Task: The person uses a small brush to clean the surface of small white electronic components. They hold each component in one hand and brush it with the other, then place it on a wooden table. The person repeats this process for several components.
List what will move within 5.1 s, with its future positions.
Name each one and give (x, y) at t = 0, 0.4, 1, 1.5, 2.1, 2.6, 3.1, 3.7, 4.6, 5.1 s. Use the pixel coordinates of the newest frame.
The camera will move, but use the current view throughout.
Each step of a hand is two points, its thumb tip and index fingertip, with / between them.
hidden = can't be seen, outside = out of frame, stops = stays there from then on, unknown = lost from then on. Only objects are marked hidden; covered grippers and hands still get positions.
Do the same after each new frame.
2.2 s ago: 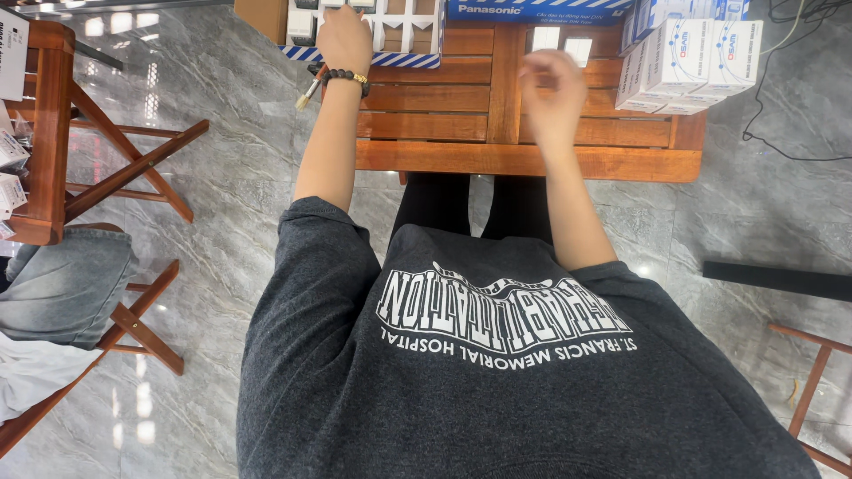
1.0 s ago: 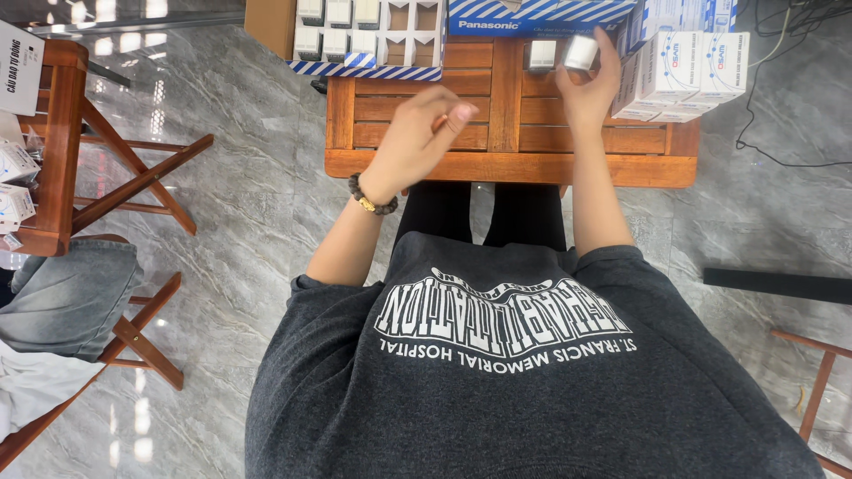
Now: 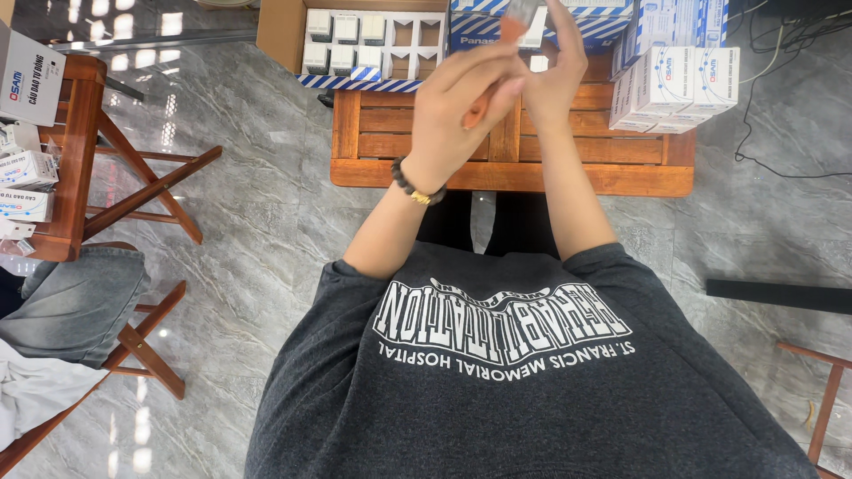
small white and dark circuit breaker: (532, 27) (522, 38) (525, 42) (522, 51) (529, 61) (520, 65) (520, 68) (528, 68) (539, 67) (540, 66)
orange-handled paintbrush: (501, 56) (507, 79) (502, 91) (502, 95) (502, 68) (496, 62) (493, 71) (463, 90) (464, 78) (460, 106)
left hand: (518, 81)/(519, 71) (531, 79)/(513, 93) (523, 78)/(512, 92) (531, 88)/(500, 115) (511, 68)/(504, 72) (503, 58)/(491, 71) (504, 60)/(492, 74) (463, 55)/(454, 87) (453, 58)/(455, 81) (476, 80)/(468, 103)
right hand: (513, 46)/outside (519, 50)/(539, 9) (508, 56)/(543, 13) (523, 60)/(540, 25) (507, 67)/(530, 34) (507, 70)/(523, 38) (507, 70)/(523, 38) (507, 85)/(533, 46) (540, 97)/(538, 50) (542, 93)/(540, 46)

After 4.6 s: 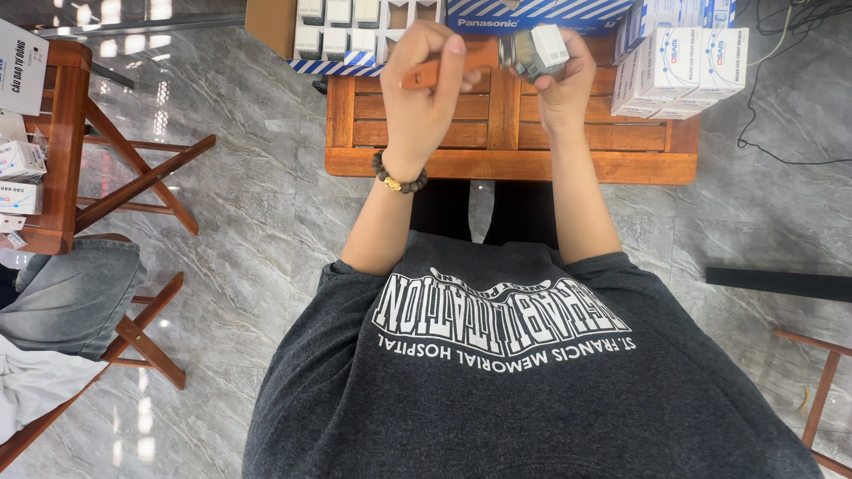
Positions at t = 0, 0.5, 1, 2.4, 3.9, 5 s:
small white and dark circuit breaker: (542, 51) (542, 50) (553, 43) (537, 52) (568, 36) (552, 45)
orange-handled paintbrush: (463, 63) (459, 93) (488, 126) (483, 108) (451, 67) (470, 74)
left hand: (451, 42)/(453, 66) (475, 65)/(468, 90) (524, 125)/(524, 116) (505, 84)/(481, 110) (422, 44)/(436, 53) (465, 48)/(476, 75)
right hand: (542, 83)/(540, 33) (545, 78)/(542, 28) (516, 58)/(564, 37) (499, 60)/(562, 38) (586, 58)/(578, 20) (575, 55)/(569, 11)

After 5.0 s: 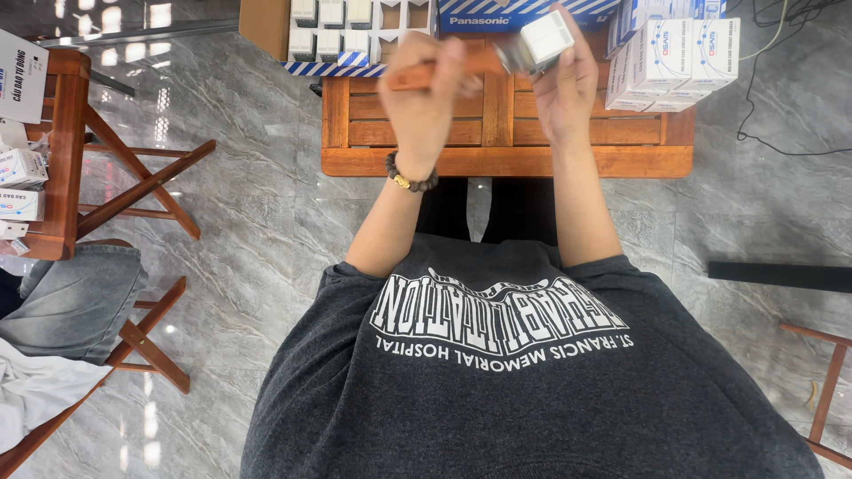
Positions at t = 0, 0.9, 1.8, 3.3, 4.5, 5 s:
small white and dark circuit breaker: (543, 41) (552, 31) (546, 31) (544, 32) (523, 56) (523, 46)
orange-handled paintbrush: (459, 71) (495, 94) (507, 112) (421, 60) (421, 67) (472, 107)
left hand: (452, 44)/(466, 71) (508, 87)/(500, 95) (525, 105)/(514, 111) (423, 41)/(438, 46) (441, 51)/(443, 67) (504, 108)/(499, 107)
right hand: (566, 50)/(560, 7) (566, 43)/(566, 18) (572, 38)/(531, 39) (555, 53)/(556, 14) (493, 73)/(534, 29) (507, 60)/(540, 12)

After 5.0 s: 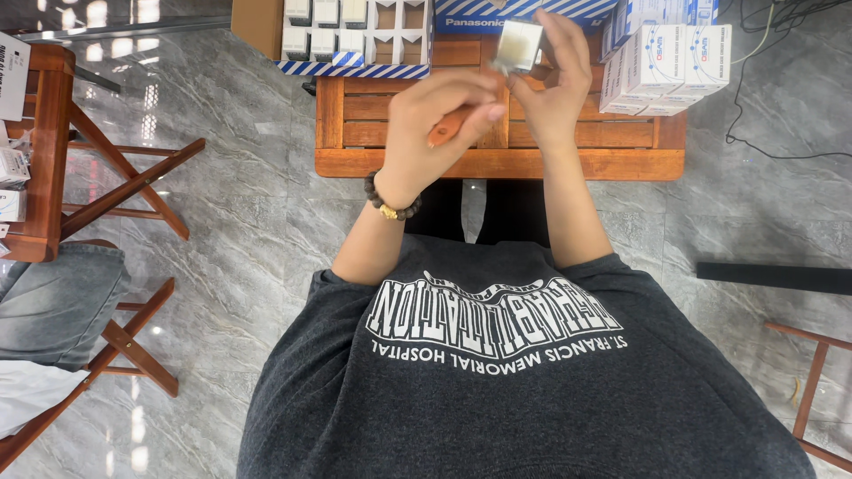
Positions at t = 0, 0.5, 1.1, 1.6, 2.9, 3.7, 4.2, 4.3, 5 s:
small white and dark circuit breaker: (519, 47) (523, 43) (525, 44) (519, 53) (534, 47) (511, 62) (522, 60) (522, 61) (511, 69)
orange-handled paintbrush: (469, 106) (482, 115) (485, 109) (482, 124) (438, 129) (466, 132) (470, 133) (469, 134) (459, 132)
left hand: (501, 108)/(496, 107) (498, 104)/(482, 138) (507, 104)/(502, 117) (510, 107)/(477, 140) (465, 28)/(486, 14) (493, 40)/(491, 50) (508, 86)/(509, 48) (512, 82)/(512, 52) (504, 65)/(509, 48)
right hand: (502, 60)/(536, 13) (531, 67)/(542, 10) (526, 64)/(546, 10) (496, 64)/(538, 20) (502, 70)/(547, 10) (508, 78)/(522, 25) (537, 45)/(531, 28) (537, 45)/(531, 32) (522, 64)/(518, 34)

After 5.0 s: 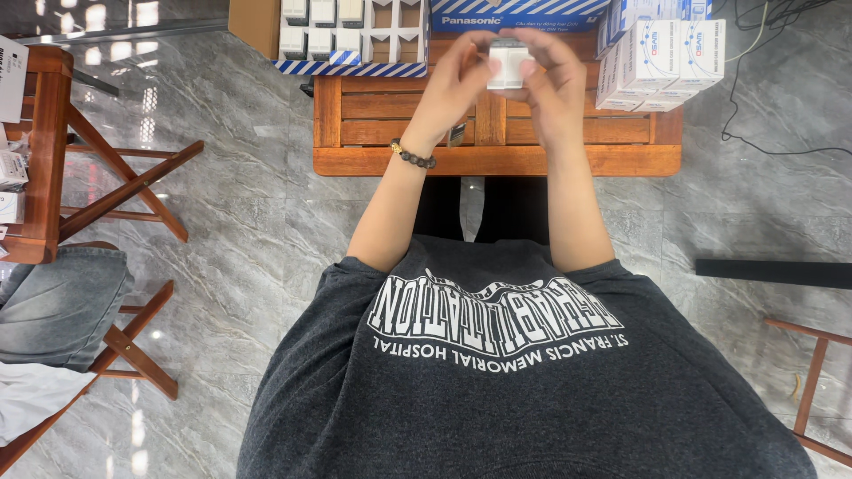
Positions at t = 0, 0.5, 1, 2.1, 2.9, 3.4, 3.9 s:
small white and dark circuit breaker: (507, 67) (504, 64) (517, 69) (508, 69) (491, 61) (411, 24) hidden
orange-handled paintbrush: (457, 130) (454, 126) hidden hidden (395, 108) hidden hidden
left hand: (501, 62)/(505, 46) (487, 48)/(498, 43) (512, 87)/(513, 45) (499, 56)/(511, 39) (504, 86)/(484, 31) (448, 15)/(428, 30) unknown
right hand: (519, 62)/(514, 32) (502, 72)/(513, 25) (531, 45)/(516, 39) (505, 68)/(516, 35) (522, 48)/(507, 28) (532, 62)/(528, 23) (577, 63)/(566, 41)

